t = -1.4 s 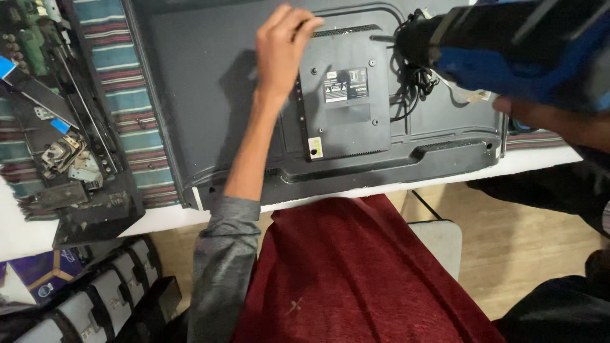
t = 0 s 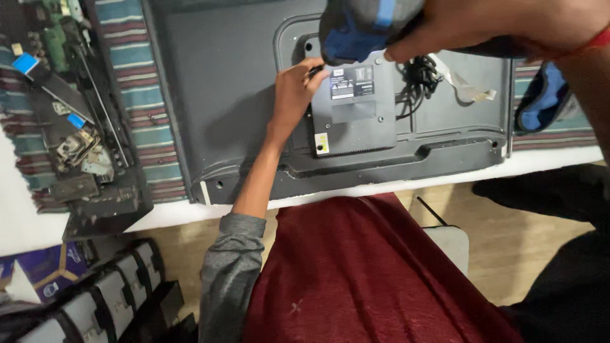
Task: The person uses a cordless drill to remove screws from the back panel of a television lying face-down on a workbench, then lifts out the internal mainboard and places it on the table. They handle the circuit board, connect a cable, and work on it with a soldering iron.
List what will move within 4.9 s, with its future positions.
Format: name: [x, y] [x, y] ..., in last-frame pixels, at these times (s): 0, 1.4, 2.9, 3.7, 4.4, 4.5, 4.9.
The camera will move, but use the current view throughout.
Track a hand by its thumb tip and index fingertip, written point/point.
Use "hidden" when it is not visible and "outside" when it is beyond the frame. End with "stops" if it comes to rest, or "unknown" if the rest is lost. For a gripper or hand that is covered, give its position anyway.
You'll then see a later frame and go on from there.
blue and black cordless drill: [372, 24] [458, 55] [464, 63] stops
black plastic mainboard cover: [353, 100] [353, 100] [353, 100] [350, 86] stops
bundled black power cord: [417, 78] [417, 78] [417, 78] [417, 78] [417, 78] [411, 57] [412, 38]
left hand: [327, 73]/[322, 62] [149, 115]/[141, 104] [304, 118]/[287, 103] [317, 147]/[313, 137] [325, 118]/[298, 105] [325, 119]/[299, 106] [323, 121]/[305, 117]
right hand: [406, 54]/[412, 41] [478, 70]/[468, 35] [411, 67]/[401, 29] [399, 69]/[404, 48] [397, 74]/[397, 52] [405, 61]/[406, 44] [431, 30]/[426, 9]

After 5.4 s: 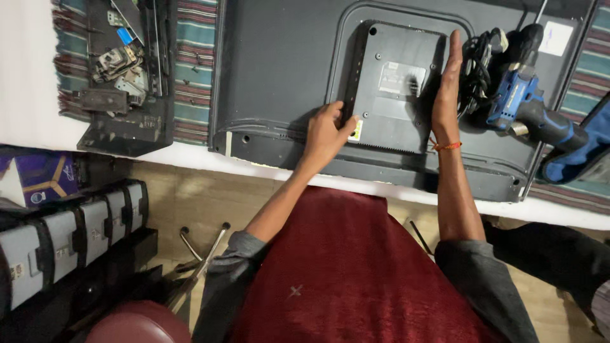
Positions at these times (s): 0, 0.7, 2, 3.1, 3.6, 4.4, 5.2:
black plastic mainboard cover: [397, 88] [392, 86] hidden [95, 28] stops
left hand: [358, 119]/[340, 103] [357, 138]/[332, 111] [245, 66]/[216, 23] [320, 274]/[341, 260] [370, 336]/[404, 340] [378, 334]/[393, 340] [372, 280]/[383, 281]
right hand: [458, 64]/[458, 34] [454, 80]/[464, 48] [475, 107]/[482, 82] [451, 155]/[448, 150] [451, 161]/[449, 154] [450, 158]/[447, 151] [446, 153]/[446, 150]

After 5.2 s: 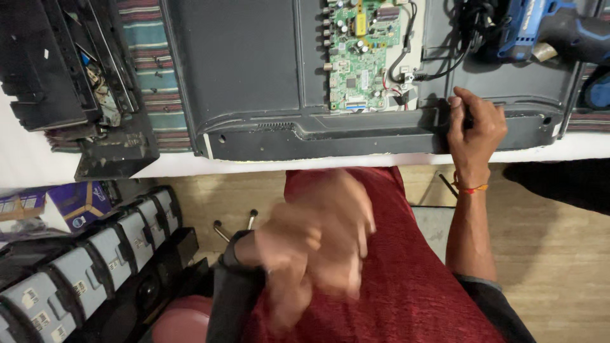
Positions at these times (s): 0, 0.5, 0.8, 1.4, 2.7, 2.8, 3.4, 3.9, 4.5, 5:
left hand: [320, 310]/[352, 295] [328, 87]/[324, 58] [325, 76]/[319, 45] [315, 82]/[321, 57] [386, 20]/outside [385, 18]/[395, 2] [392, 25]/outside [384, 11]/outside [341, 96]/[342, 77] [354, 102]/[341, 78]
right hand: [457, 98]/[456, 96] [412, 46]/[412, 37] outside outside [405, 1]/outside [406, 0]/outside outside [409, 6]/outside [378, 71]/[387, 70] [385, 69]/[391, 75]

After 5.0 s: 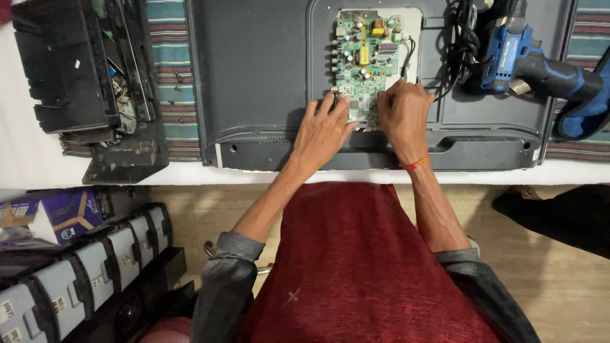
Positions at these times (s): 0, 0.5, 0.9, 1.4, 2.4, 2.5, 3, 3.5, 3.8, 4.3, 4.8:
left hand: [356, 124]/[345, 101] [357, 127]/[344, 104] [354, 124]/[347, 101] [354, 133]/[363, 116] [367, 137]/[379, 123] [368, 140]/[380, 122] [368, 145]/[379, 126] [353, 129]/[355, 120] [352, 131]/[351, 123] stops
right hand: [384, 96]/[390, 102] [383, 92]/[390, 98] [417, 89]/[423, 88] [385, 123]/[387, 111] [392, 119]/[388, 115] [391, 120]/[388, 116] [396, 119]/[392, 114] [409, 123]/[406, 110] [369, 133]/[370, 125] [366, 127]/[367, 123] [368, 128]/[367, 122]

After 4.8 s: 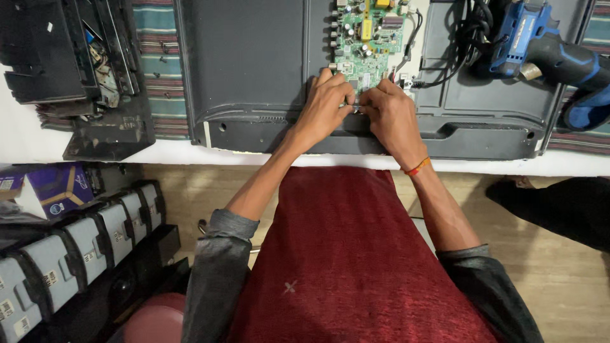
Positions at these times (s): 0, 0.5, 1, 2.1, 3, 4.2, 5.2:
green TV mainboard: [367, 46] [367, 46] [367, 46] [367, 46] [367, 46] [366, 51] [359, 61]
left hand: [350, 109]/[348, 103] [346, 116]/[349, 108] [345, 111]/[349, 109] [356, 136]/[345, 111] [348, 129]/[345, 122] [336, 65]/[331, 68] [324, 59]/[319, 61]
right hand: [366, 110]/[365, 104] [363, 113]/[359, 101] [367, 109]/[363, 105] [364, 134]/[374, 99] [372, 134]/[360, 112] [404, 46]/[406, 43] [399, 54]/[397, 53]

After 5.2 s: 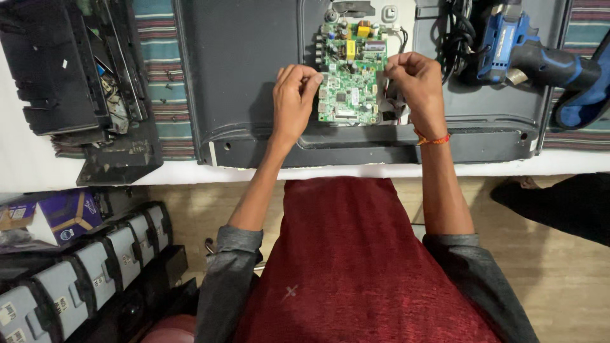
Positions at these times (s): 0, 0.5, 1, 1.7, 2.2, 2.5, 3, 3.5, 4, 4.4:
green TV mainboard: [351, 76] [345, 74] [327, 79] [326, 73] [330, 77] [331, 76] [331, 75] [345, 73] [339, 75] [328, 61]
left hand: [318, 77]/[314, 79] [309, 80]/[306, 84] [318, 17]/[306, 15] [324, 16]/[305, 10] [329, 21]/[309, 11] [333, 19]/[313, 14] [336, 17]/[315, 11] [314, 79]/[308, 74] [314, 70]/[308, 61] [279, 74]/[291, 55]
right hand: [390, 67]/[387, 66] [349, 33]/[336, 11] [327, 20]/[332, 15] [323, 25]/[332, 14] [322, 22]/[324, 16] [325, 22]/[327, 15] outside [400, 73]/[400, 67] [375, 68]/[379, 57] [374, 80]/[380, 72]

